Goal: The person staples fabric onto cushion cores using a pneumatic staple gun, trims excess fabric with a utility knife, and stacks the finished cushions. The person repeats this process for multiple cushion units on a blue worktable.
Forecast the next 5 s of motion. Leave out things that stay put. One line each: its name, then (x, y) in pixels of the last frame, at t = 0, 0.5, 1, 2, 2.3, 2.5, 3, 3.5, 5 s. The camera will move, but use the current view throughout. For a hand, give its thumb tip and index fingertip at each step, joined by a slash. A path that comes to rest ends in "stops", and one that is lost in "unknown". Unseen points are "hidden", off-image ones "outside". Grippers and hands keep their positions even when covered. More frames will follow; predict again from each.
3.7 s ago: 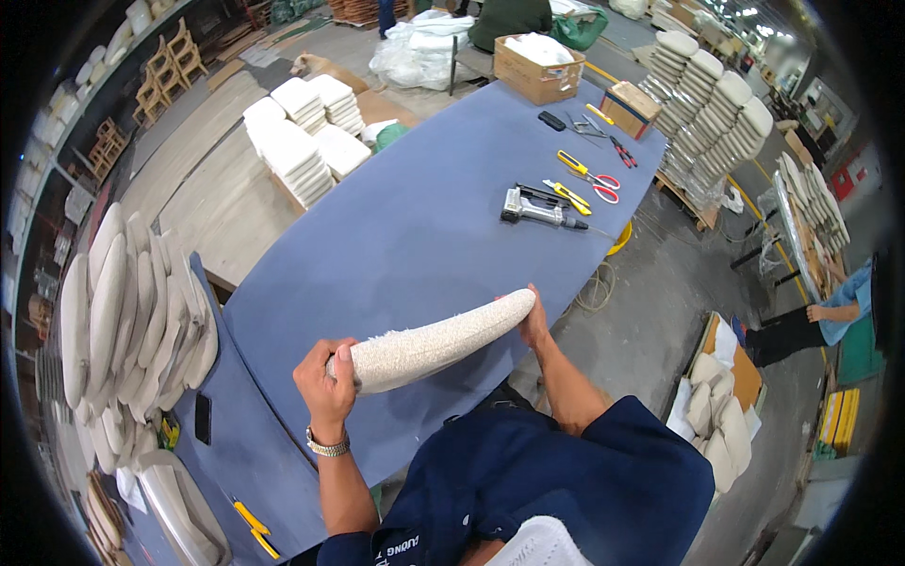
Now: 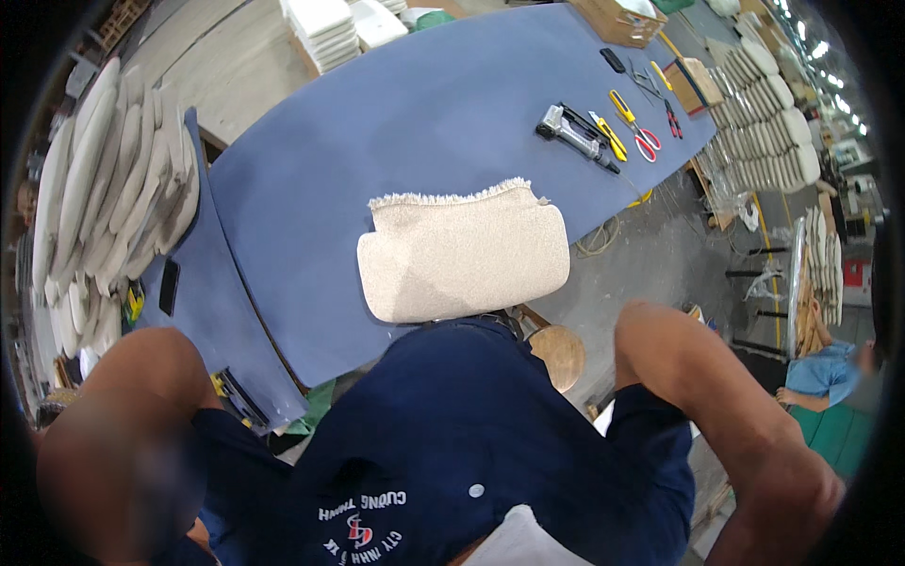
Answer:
cream fabric-covered cushion: (464, 255) (464, 255) (464, 255) (496, 296) (516, 317) (502, 315) (461, 289) (550, 170) (527, 210)

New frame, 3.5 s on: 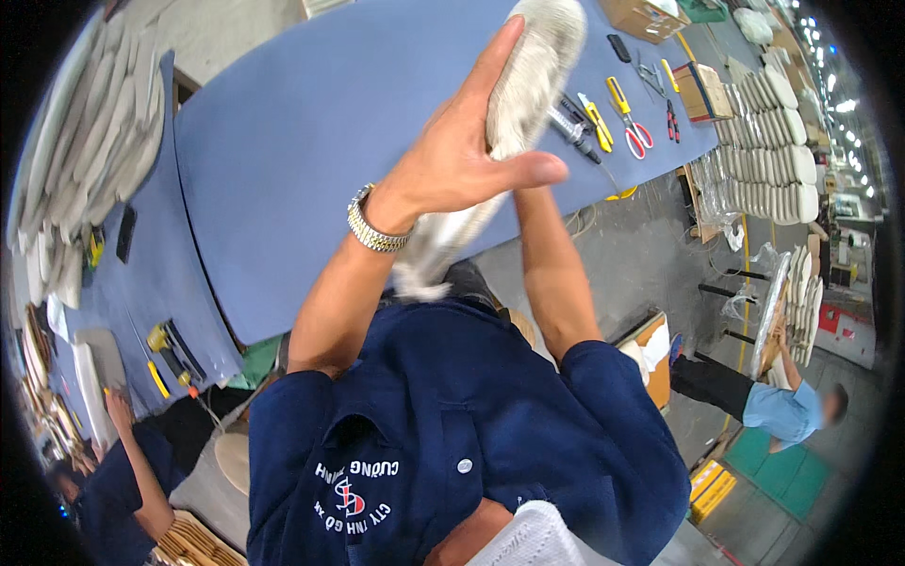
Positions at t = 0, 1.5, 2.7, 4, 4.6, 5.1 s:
cream fabric-covered cushion: (502, 141) (480, 183) (471, 220) (448, 204) (434, 179) (432, 178)
left hand: (530, 134)/(488, 24) (500, 129)/(494, 99) (506, 110)/(501, 101) (358, 277)/(358, 265) (326, 257)/(353, 251) (363, 241)/(326, 247)
right hand: (516, 97)/(477, 87) (508, 107)/(498, 100) (520, 102)/(511, 94) (523, 97)/(511, 89) (332, 245)/(336, 235) (332, 233)/(333, 224)

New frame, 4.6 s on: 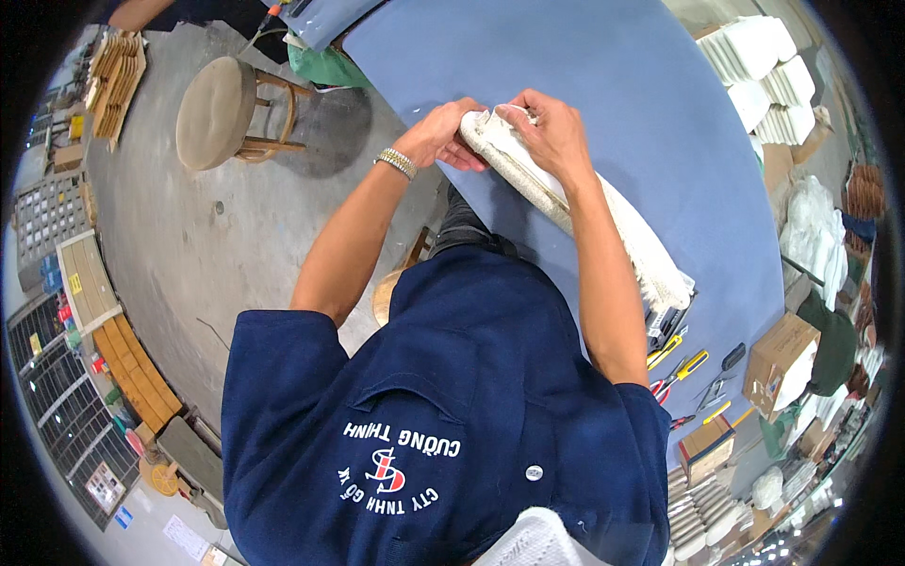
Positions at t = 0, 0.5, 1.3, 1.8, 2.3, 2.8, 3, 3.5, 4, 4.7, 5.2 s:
cream fabric-covered cushion: (587, 205) (590, 203) (606, 193) (605, 197) (584, 214) (575, 216) (574, 220) (566, 235) (572, 234) (578, 202) (594, 181)
left hand: (479, 105)/(489, 133) (512, 141)/(493, 103) (496, 102)/(493, 97) (505, 120)/(488, 103) (462, 123)/(454, 116) (449, 132)/(441, 128) (445, 139)/(438, 126) (432, 153)/(422, 146) (442, 156)/(432, 147) (467, 121)/(463, 130) (510, 111)/(486, 115)
right hand: (500, 108)/(509, 111) (513, 105)/(519, 105) (524, 115)/(521, 102) (517, 115)/(526, 104) (490, 133)/(488, 114) (476, 135)/(479, 127) (473, 135)/(478, 128) (458, 152)/(460, 143) (459, 161)/(469, 141) (495, 138)/(507, 127) (514, 125)/(516, 112)

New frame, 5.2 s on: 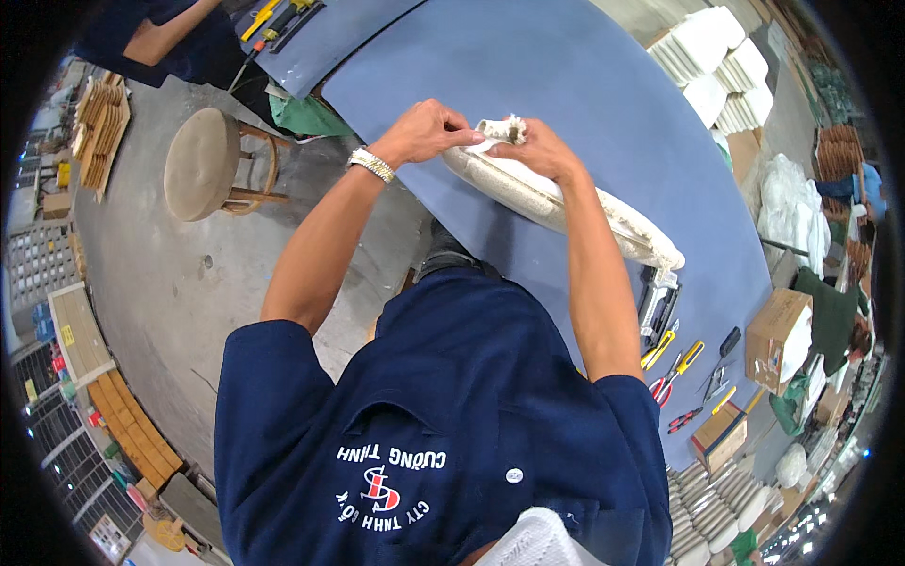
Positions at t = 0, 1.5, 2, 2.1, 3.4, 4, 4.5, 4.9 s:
cream fabric-covered cushion: (566, 195) (559, 237) (523, 244) (519, 237) (505, 211) (523, 204) (526, 230) (535, 203)
left hand: (482, 140)/(461, 147) (455, 185)/(442, 170) (427, 197)/(436, 170) (431, 191)/(442, 164) (425, 186)/(431, 167) (423, 146)/(416, 135) (418, 146)/(419, 138) (418, 141)/(425, 125)
right hand: (487, 154)/(488, 142) (464, 183)/(475, 172) (446, 215)/(442, 189) (451, 207)/(445, 184) (520, 206)/(532, 179) (437, 155)/(441, 145) (433, 156)/(439, 137) (435, 174)/(442, 155)

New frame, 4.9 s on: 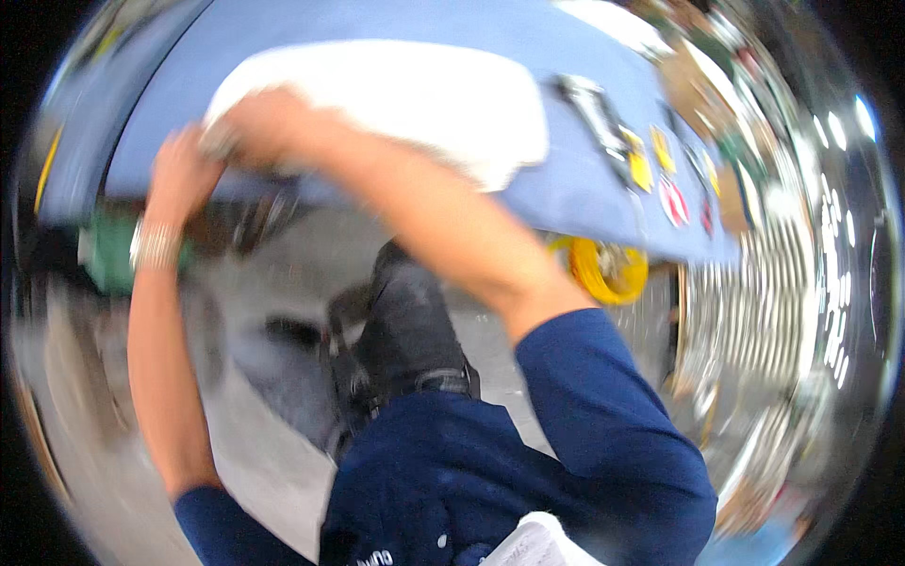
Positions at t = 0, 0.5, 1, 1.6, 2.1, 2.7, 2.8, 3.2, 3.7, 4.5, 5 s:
cream fabric-covered cushion: (389, 110) (392, 49) (328, 46) (364, 50) (360, 48) (360, 50) (360, 50) (362, 55) (363, 48) (357, 52) (394, 68)
yellow utility knife: (638, 164) (638, 164) (660, 173) (373, 92) (344, 115) (345, 126) (346, 122) (356, 127) (359, 116) (372, 109) (601, 106)
left hand: (215, 149)/(213, 127) (248, 82)/(250, 72) (237, 98)/(243, 90) (255, 145)/(265, 139) (267, 135)/(263, 144) (268, 145)/(264, 149) (267, 145)/(264, 148) (271, 135)/(266, 150) (272, 135)/(270, 145) (264, 137)/(270, 133) (338, 183)/(286, 132)
right hand: (252, 161)/(247, 136) (653, 152)/(657, 143) (662, 161)/(661, 159) (416, 116)/(392, 91) (375, 130)/(351, 114) (350, 146)/(331, 118) (349, 145)/(331, 117) (350, 144)/(344, 120) (363, 126)/(354, 108) (365, 120)/(346, 102) (577, 119)/(575, 96)

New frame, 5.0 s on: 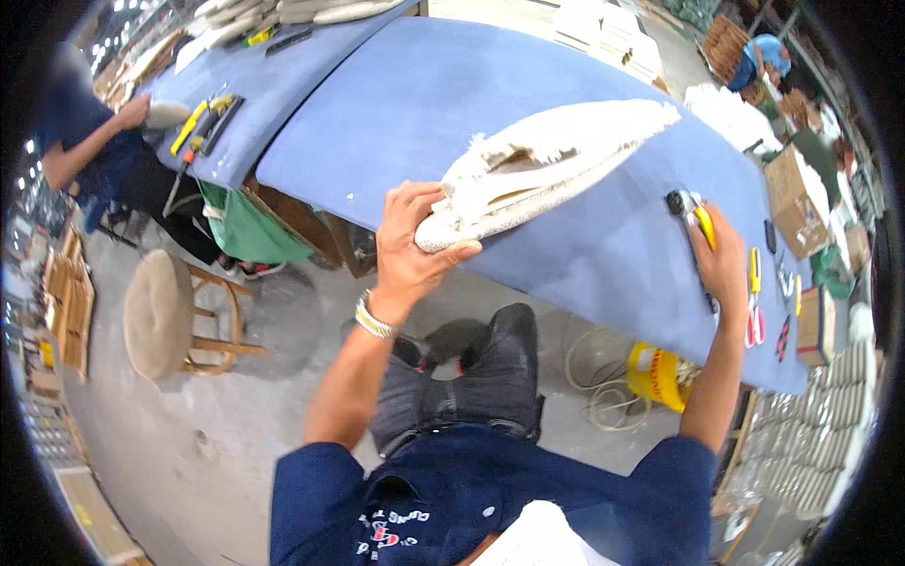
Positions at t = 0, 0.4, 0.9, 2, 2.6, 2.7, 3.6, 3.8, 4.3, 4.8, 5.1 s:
cream fabric-covered cushion: (544, 167) (550, 180) (549, 180) (549, 194) (538, 172) (532, 170) (579, 219) (572, 225) (562, 262) (570, 285) (578, 256)
yellow utility knife: (706, 226) (741, 310) stops
left hand: (483, 249)/(450, 193) (443, 225)/(460, 179) (466, 214)/(451, 162) (414, 142)/(417, 135) (415, 146)/(415, 136) (409, 147)/(414, 134) (476, 256)/(473, 216) (483, 263)/(499, 241) (490, 319)/(510, 287) (507, 345)/(535, 325) (508, 316)/(526, 288)
right hand: (686, 234)/(688, 211) (695, 250)/(714, 223) (479, 213)/(467, 182) (432, 128)/(432, 120) (430, 142)/(431, 125) (433, 145)/(430, 124) (529, 250)/(517, 216) (523, 256)/(501, 211) (565, 363)/(578, 329) (558, 356)/(536, 376) (564, 317)/(526, 334)

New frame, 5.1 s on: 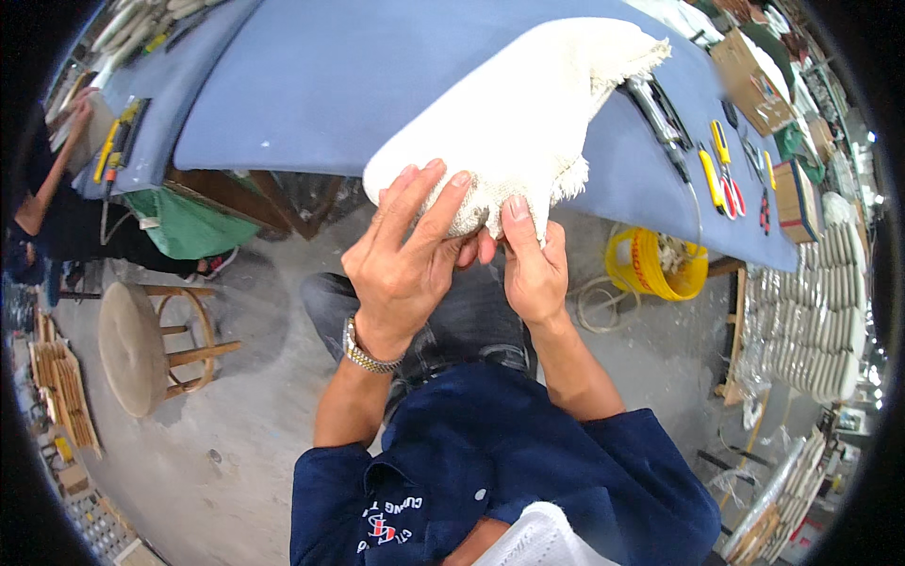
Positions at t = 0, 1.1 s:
cream fabric-covered cushion: (509, 127) (484, 85)
left hand: (449, 220)/(458, 176) (402, 204)/(367, 141)
right hand: (513, 198)/(475, 231) (404, 161)/(393, 194)

